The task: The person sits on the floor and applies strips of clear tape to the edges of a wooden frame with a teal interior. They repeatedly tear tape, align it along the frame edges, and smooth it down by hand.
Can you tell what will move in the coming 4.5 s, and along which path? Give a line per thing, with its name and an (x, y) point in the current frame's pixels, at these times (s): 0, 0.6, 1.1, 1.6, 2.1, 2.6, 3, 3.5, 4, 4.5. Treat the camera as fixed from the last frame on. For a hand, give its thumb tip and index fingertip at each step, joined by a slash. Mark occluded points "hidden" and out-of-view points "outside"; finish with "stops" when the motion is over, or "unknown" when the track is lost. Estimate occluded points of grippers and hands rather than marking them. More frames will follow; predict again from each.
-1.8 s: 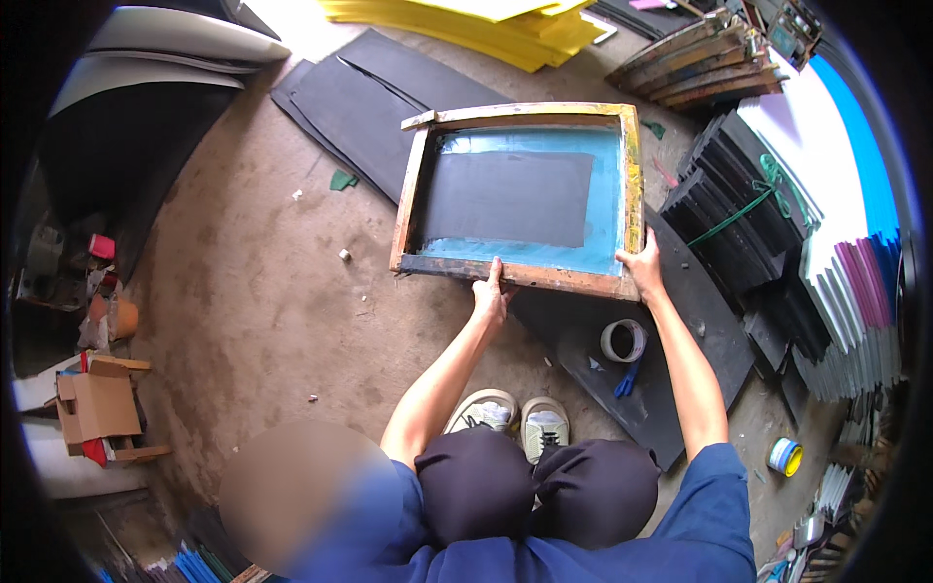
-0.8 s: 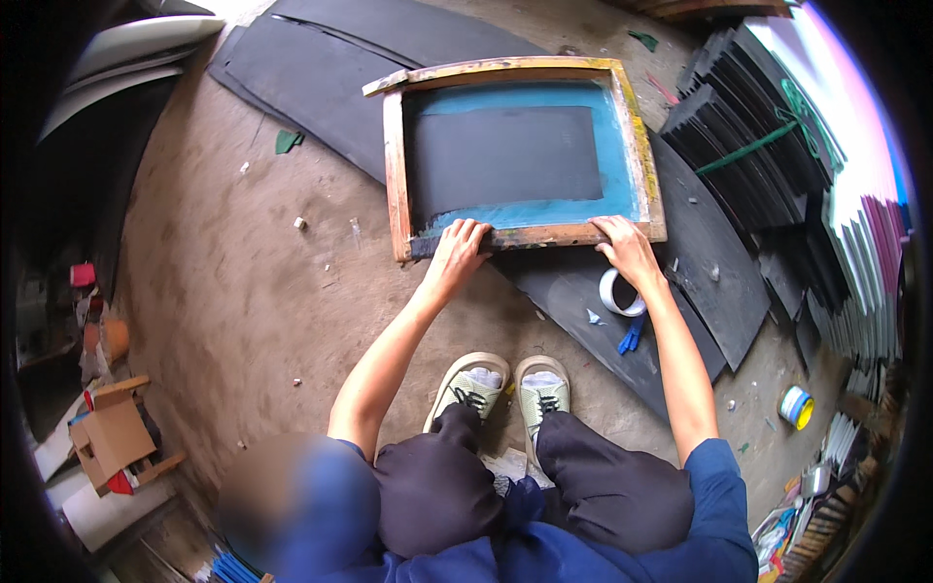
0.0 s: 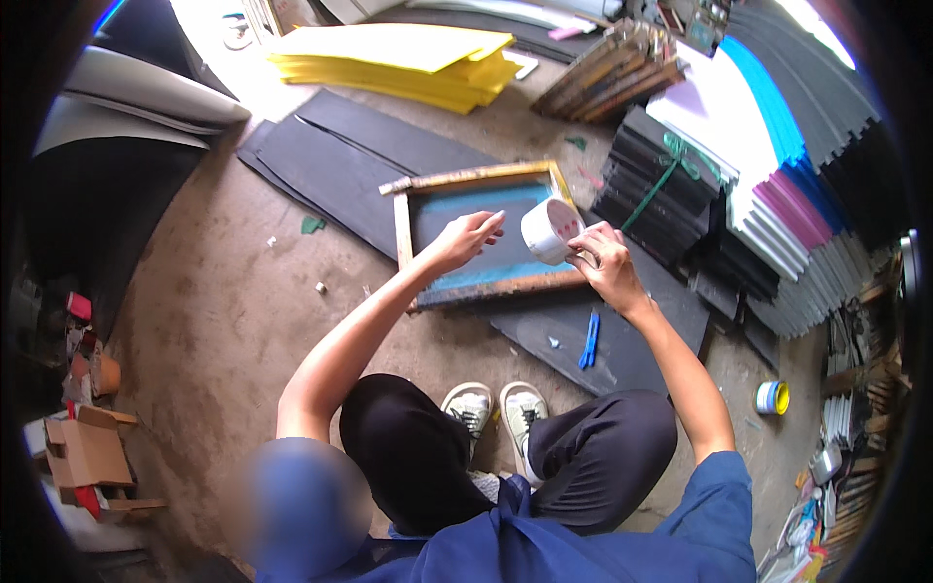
roll of clear tape: (553, 230) (551, 210) (568, 245) (574, 230) (572, 235) (543, 243) (540, 258) (493, 310) (547, 271) (572, 279)
left hand: (510, 223)/(507, 219) (529, 255)/(513, 178) (544, 286)/(551, 196) (532, 265)/(530, 198) (527, 235)/(525, 206) (504, 213)/(502, 215) (503, 225)/(492, 223) (529, 259)/(530, 249) (520, 240)/(532, 224) (564, 276)/(551, 258)
right hand: (578, 265)/(576, 251) (577, 256)/(597, 174) (581, 269)/(590, 215) (583, 274)/(605, 208) (589, 265)/(591, 217) (560, 283)/(567, 229) (560, 275)/(562, 259) (520, 276)/(531, 224) (538, 244)/(536, 219) (572, 231)/(572, 222)

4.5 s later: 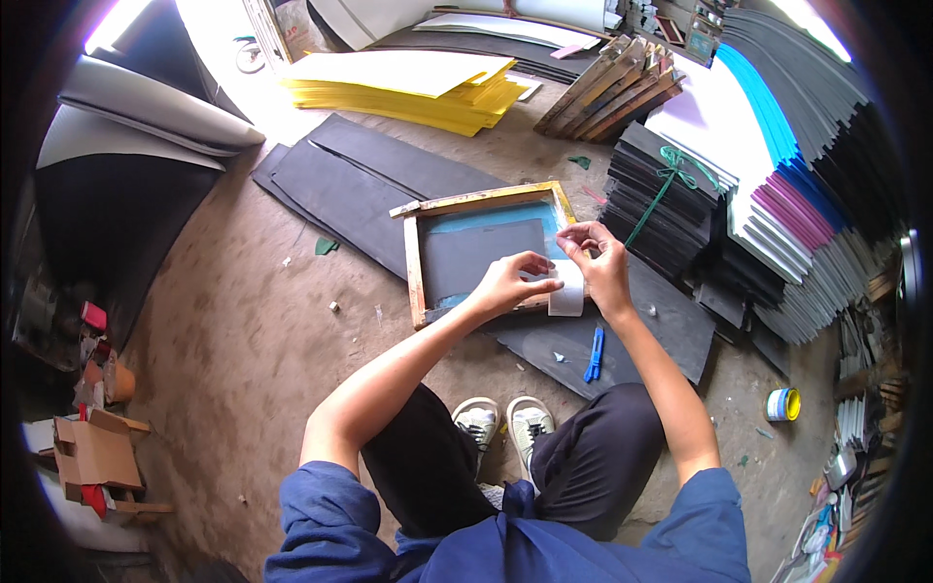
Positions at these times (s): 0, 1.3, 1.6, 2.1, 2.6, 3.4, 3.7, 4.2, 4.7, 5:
roll of clear tape: (566, 289) (516, 281) (494, 287) (440, 307) (410, 311) (396, 324) stops
left hand: (558, 286)/(547, 271) (507, 272)/(486, 276) (499, 300)/(483, 278) (435, 293)/(422, 300) (411, 291)/(405, 299) (392, 302)/(383, 316) (395, 299)/(384, 313) (397, 295)/(386, 308) stops
right hand: (563, 242)/(563, 234) (627, 217)/(627, 213) (612, 242)/(613, 239) (595, 260)/(597, 260) (622, 276)/(625, 277) (594, 292)/(605, 289) (592, 293)/(612, 299) stops

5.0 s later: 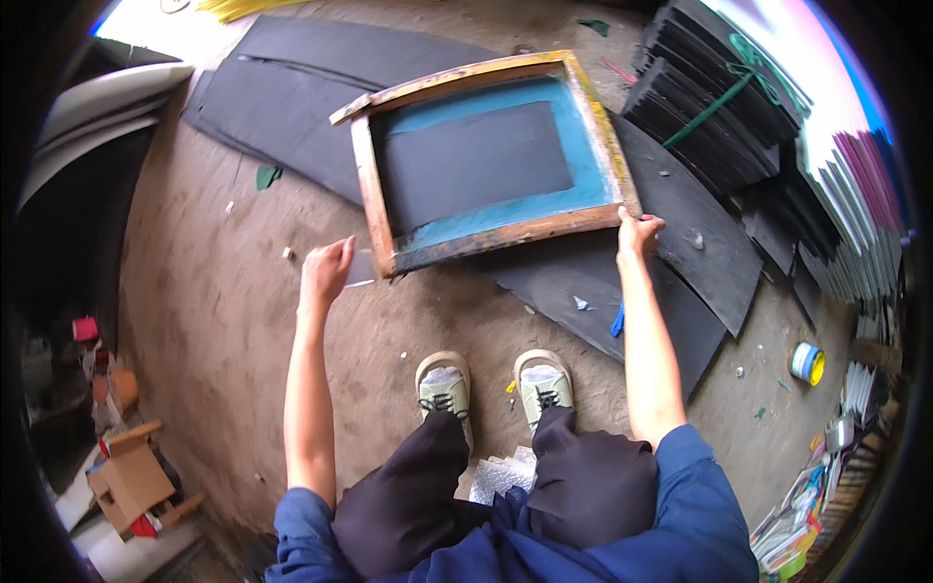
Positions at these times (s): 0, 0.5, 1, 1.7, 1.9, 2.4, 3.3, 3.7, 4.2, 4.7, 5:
roll of clear tape: (357, 267) (368, 276) (399, 282) (392, 279) (387, 279) (409, 277) (405, 279) (380, 288) (588, 251) (592, 261) (592, 261)
blue utility knife: (618, 319) (618, 319) (618, 319) (625, 281) (578, 279) (444, 298) (454, 297) (444, 240) (627, 286) stops
left hand: (355, 239)/(348, 252) (395, 262)/(366, 264) (425, 261)/(407, 264) (416, 254)/(402, 257) (414, 256)/(401, 258) (433, 257)/(412, 261) (422, 260)/(407, 265) (385, 267)/(374, 276) (584, 277)/(592, 270) (530, 262)/(515, 193) (475, 267)/(451, 204)
right hand: (620, 211)/(647, 221) (622, 210)/(627, 226) (637, 175)/(637, 187) (614, 274)/(632, 252) (569, 257)/(578, 234) (440, 274)/(453, 260) (454, 274)/(468, 267) (448, 256)/(463, 232) (622, 271)/(635, 256) (659, 188)/(664, 176) (641, 210)/(648, 196)

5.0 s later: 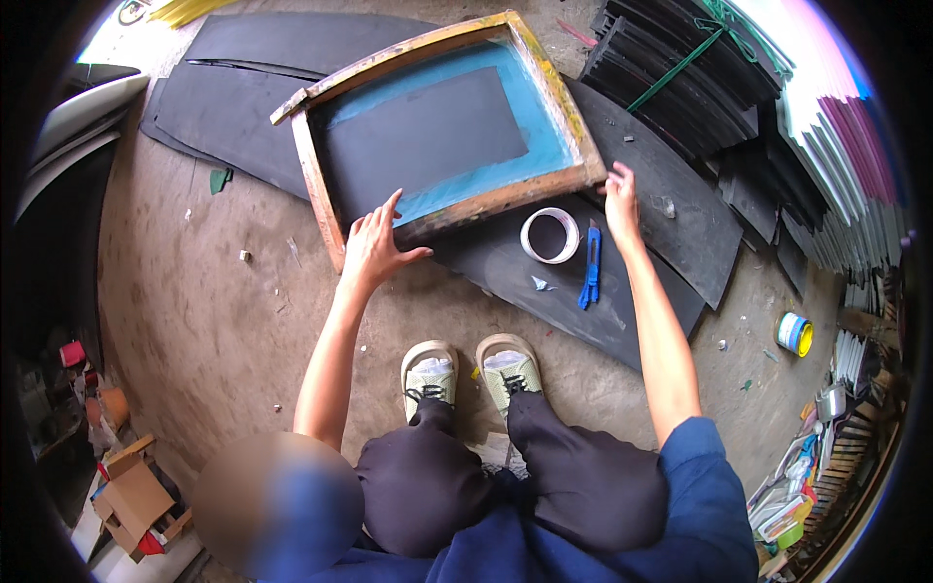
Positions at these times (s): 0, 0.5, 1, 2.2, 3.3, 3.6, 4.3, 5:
strip of clear tape: (490, 201) (463, 210) (469, 215) (463, 213) (465, 218) stops
left hand: (428, 253)/(397, 190) (351, 249)/(350, 235) (357, 244)/(353, 235) (348, 247)/(342, 243) (355, 242)/(351, 235) stops
right hand: (609, 179)/(616, 164) (580, 176)/(579, 164) (599, 172)/(597, 163) (588, 165)/(594, 160) (575, 174)/(575, 165) (575, 171)/(574, 165) (576, 174)/(576, 163) (581, 170)/(579, 158)

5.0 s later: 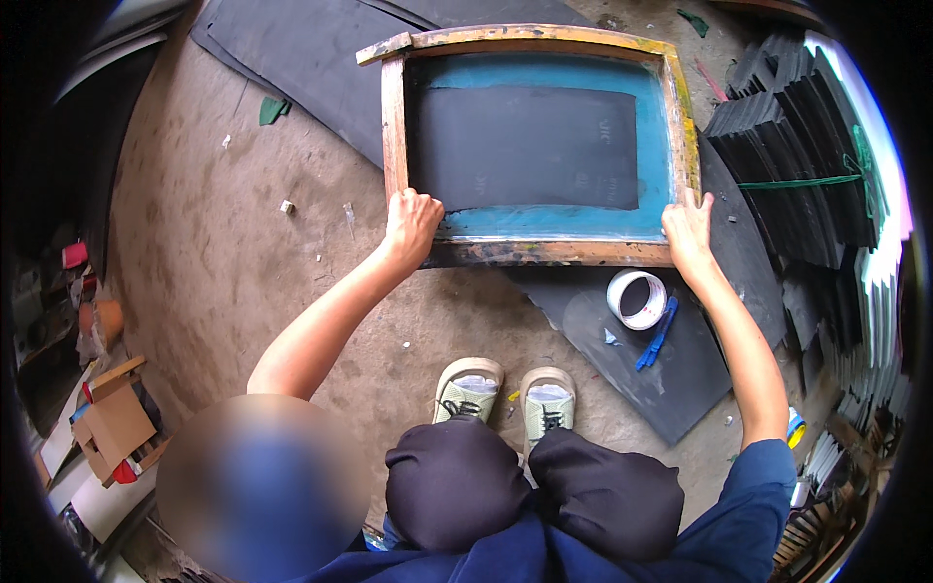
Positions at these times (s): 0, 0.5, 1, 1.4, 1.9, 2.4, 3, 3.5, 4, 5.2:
left hand: (418, 226)/(422, 220) (579, 258)/(581, 212) (667, 267)/(662, 216) (678, 277)/(666, 234) (662, 233)/(664, 210) (566, 193)/(579, 179) (393, 199)/(386, 185) (396, 198)/(390, 186) (403, 194)/(395, 181) (460, 267)/(459, 240)
right hand: (673, 226)/(675, 213) (690, 205)/(701, 192) (690, 212)/(698, 198) (691, 211)/(698, 196) (697, 215)/(701, 201) (661, 215)/(687, 191) (534, 236)/(532, 190) (548, 238)/(551, 188) (438, 235)/(429, 186) (566, 245)/(574, 245)

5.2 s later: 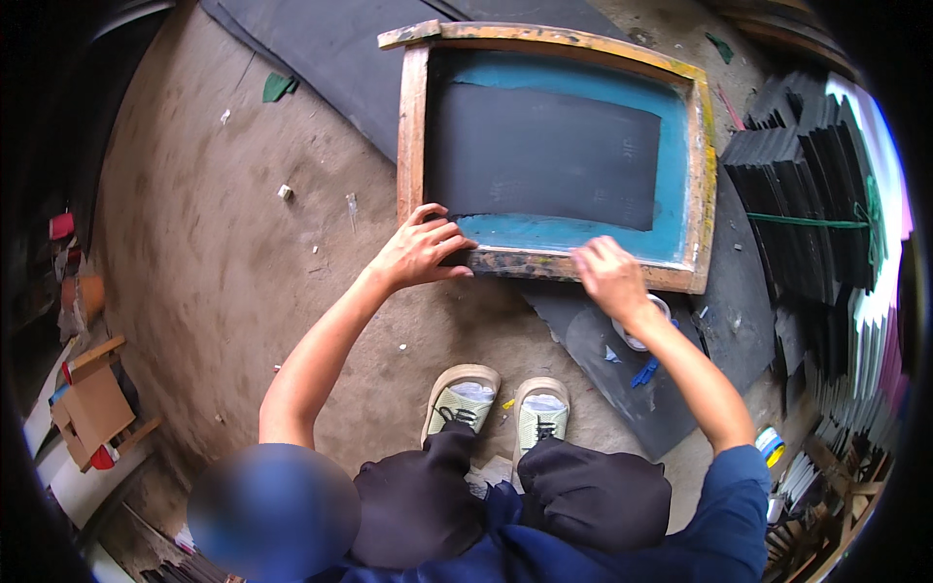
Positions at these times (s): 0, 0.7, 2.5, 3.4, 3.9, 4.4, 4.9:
roll of clear tape: (641, 322) (641, 322) (783, 363) (755, 302) (735, 310) (664, 341) (649, 346)
left hand: (468, 271)/(470, 243) (446, 268)/(459, 241) outside (690, 542)/(769, 558) (699, 562)/(726, 575) (700, 504)/(712, 476) (696, 516)/(706, 494)
right hand: (578, 259)/(586, 259) (619, 288)/(635, 260) (787, 557)/(830, 517) (799, 462)/(817, 429) (788, 450)/(796, 419) (739, 535)/(774, 517) (731, 504)/(738, 495)

